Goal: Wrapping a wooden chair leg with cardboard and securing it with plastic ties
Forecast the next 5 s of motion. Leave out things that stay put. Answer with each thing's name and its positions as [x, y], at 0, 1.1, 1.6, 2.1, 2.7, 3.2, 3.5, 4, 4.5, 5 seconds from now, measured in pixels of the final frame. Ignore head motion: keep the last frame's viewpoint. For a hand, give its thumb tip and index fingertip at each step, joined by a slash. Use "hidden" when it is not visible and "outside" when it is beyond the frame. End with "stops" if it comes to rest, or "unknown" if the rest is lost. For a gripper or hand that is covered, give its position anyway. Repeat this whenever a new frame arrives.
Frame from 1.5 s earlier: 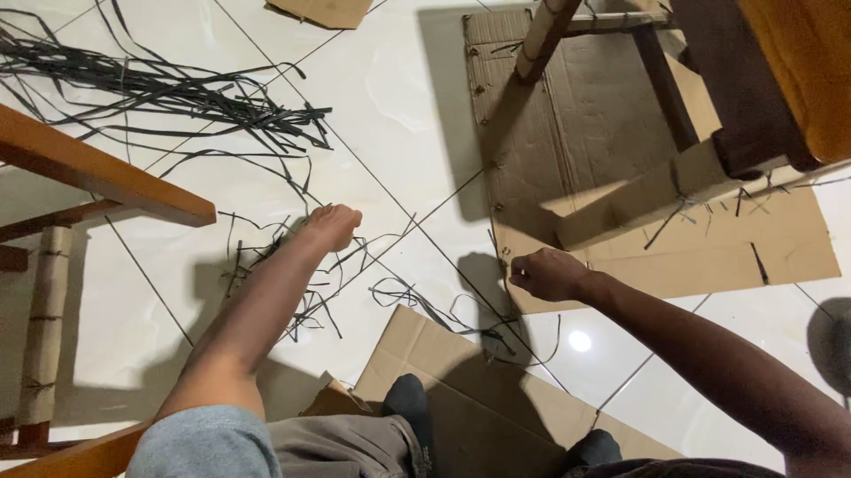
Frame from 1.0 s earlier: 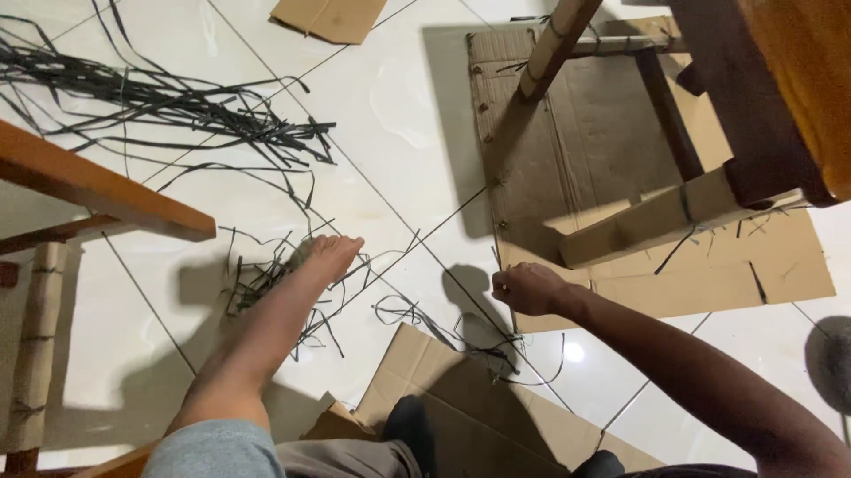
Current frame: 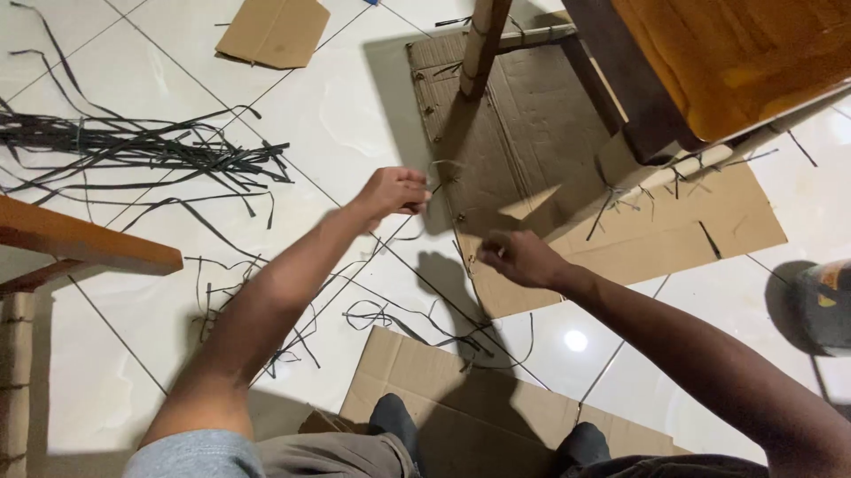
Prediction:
black plastic tie: [433, 183] [567, 223] [588, 209] [574, 211] [560, 208] [555, 205] [554, 204] [553, 201] [558, 215] [555, 207]
left hand: [429, 197]/[425, 186] [569, 221]/[564, 214] [579, 202]/[549, 197] [577, 202]/[562, 166] [565, 189]/[565, 156] [551, 170]/[560, 171] [548, 169]/[556, 159] [547, 174]/[539, 170] [556, 213]/[544, 213] [532, 183]/[532, 191]
right hand: [483, 256]/[486, 255] [581, 239]/[574, 250] [612, 213]/[606, 212] [588, 204]/[585, 195] [578, 210]/[591, 197] [568, 205]/[575, 180] [563, 208]/[564, 183] [564, 206]/[568, 182] [573, 212]/[597, 201] [608, 204]/[601, 207]

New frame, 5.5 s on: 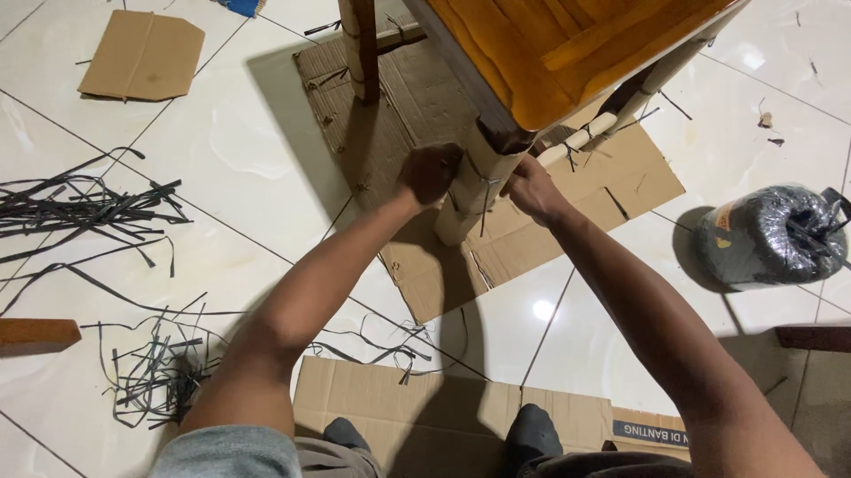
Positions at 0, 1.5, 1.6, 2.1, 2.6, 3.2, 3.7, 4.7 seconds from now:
left hand: [461, 162]/[462, 158] [474, 212]/[469, 211] [476, 213]/[473, 211] [476, 216]/[474, 214] [467, 214]/[467, 212] [462, 226]/[464, 221] [453, 211]/[457, 204] [458, 215]/[462, 209]
right hand: [499, 175]/[486, 167] [470, 224]/[472, 239] [469, 225]/[472, 240] [471, 234]/[480, 245] [469, 216]/[478, 210] [475, 222]/[477, 219] [470, 223]/[473, 221] [480, 216]/[484, 215]

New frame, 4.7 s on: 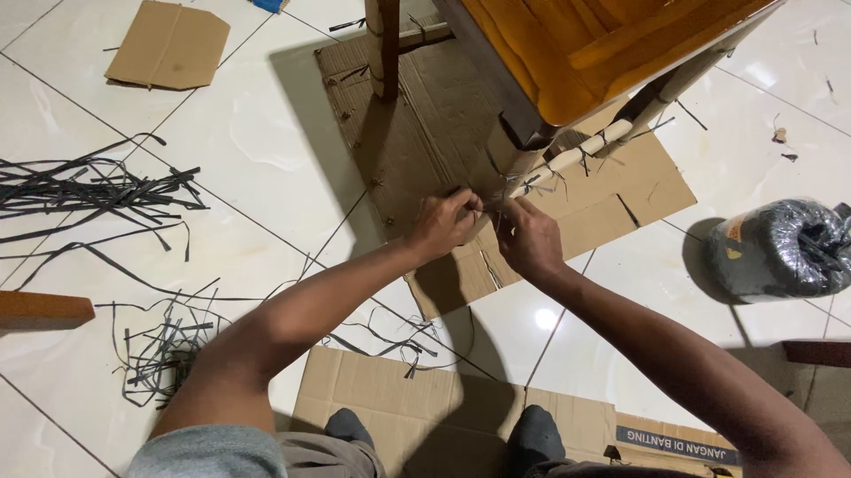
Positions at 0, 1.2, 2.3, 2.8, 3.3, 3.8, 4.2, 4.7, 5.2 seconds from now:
left hand: [472, 214]/[477, 209] [462, 194]/[463, 194] [463, 213]/[470, 210] [462, 208]/[472, 203] [465, 209]/[469, 207] [468, 207]/[479, 197] [470, 210]/[474, 202] stops

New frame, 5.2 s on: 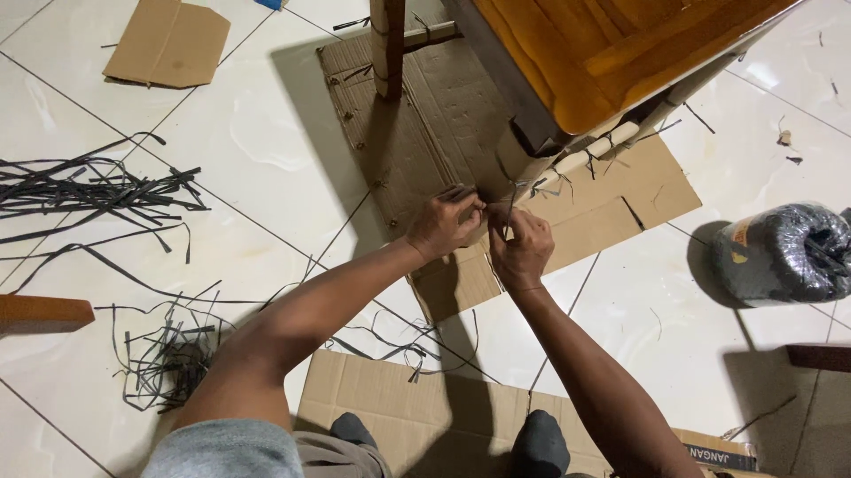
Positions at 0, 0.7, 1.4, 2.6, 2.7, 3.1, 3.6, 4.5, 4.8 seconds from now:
black plastic tie: [491, 208] [488, 209] [478, 210] [491, 211] [492, 213] [492, 217] [489, 220] [474, 237] [489, 214]
left hand: [475, 213]/[477, 210] [471, 213]/[476, 210] [469, 208]/[472, 209] [475, 211]/[472, 204] [480, 206]/[470, 204] [485, 201]/[475, 202] [478, 209]/[473, 214] [473, 232]/[474, 230] [422, 235]/[417, 234]
right hand: [493, 217]/[495, 222] [488, 216]/[489, 213] [481, 217]/[481, 215] [491, 220]/[492, 221] [491, 222]/[492, 225] [492, 228]/[489, 236] [483, 230]/[482, 239] [456, 251]/[458, 261] [429, 272]/[432, 277]

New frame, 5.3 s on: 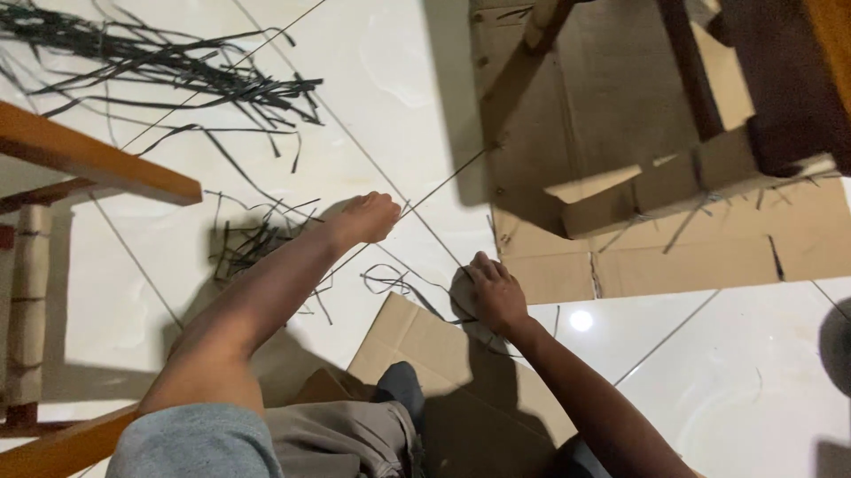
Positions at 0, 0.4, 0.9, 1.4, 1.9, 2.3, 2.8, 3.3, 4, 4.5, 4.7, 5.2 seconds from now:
black plastic tie: hidden [358, 232] [444, 199] [508, 210] [546, 233] [597, 237] [607, 256] [594, 262] [571, 251] [583, 258] [579, 259] [570, 254]
left hand: [388, 226]/[386, 224] [361, 242]/[351, 229] [440, 194]/[440, 191] [505, 208]/[502, 206] [546, 200]/[541, 198] [594, 227]/[588, 225] [600, 238]/[598, 228] [565, 240]/[570, 240] [544, 252]/[580, 248] [590, 211]/[604, 210] [576, 217]/[583, 223] [548, 225]/[546, 225]
right hand: [475, 292]/[468, 269] [469, 284]/[473, 273] [472, 243]/[470, 233] [515, 209]/[506, 204] [549, 241]/[538, 254] [590, 259]/[599, 234] [615, 267]/[608, 273] [617, 283]/[617, 295] [636, 251]/[626, 253] [611, 242]/[604, 233] [614, 249]/[609, 234] [610, 254]/[601, 264]

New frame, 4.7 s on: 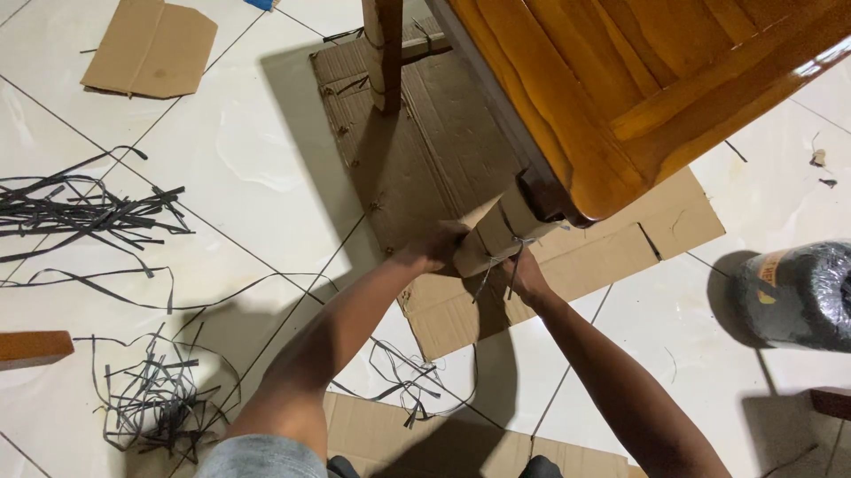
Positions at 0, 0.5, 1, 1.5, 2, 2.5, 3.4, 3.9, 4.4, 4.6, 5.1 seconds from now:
black plastic tie: [479, 272] [471, 268] [465, 266] [462, 267] [463, 264] [472, 263] [472, 262] stops
left hand: [466, 233]/[474, 236] [446, 247]/[444, 246] [452, 246]/[446, 246] [465, 265]/[462, 261] [460, 268]/[456, 261] [460, 268]/[459, 260] [462, 252]/[457, 256] [466, 250]/[463, 253] [468, 251]/[463, 257] [464, 252]/[462, 260] [466, 242]/[459, 260]
right hand: [502, 255]/[497, 241] [503, 260]/[500, 270] [483, 289]/[480, 281] [468, 294]/[464, 284] [473, 260]/[471, 261] [473, 267]/[474, 267] [474, 279]/[473, 264] [479, 276]/[474, 268] [476, 270]/[480, 269] stops

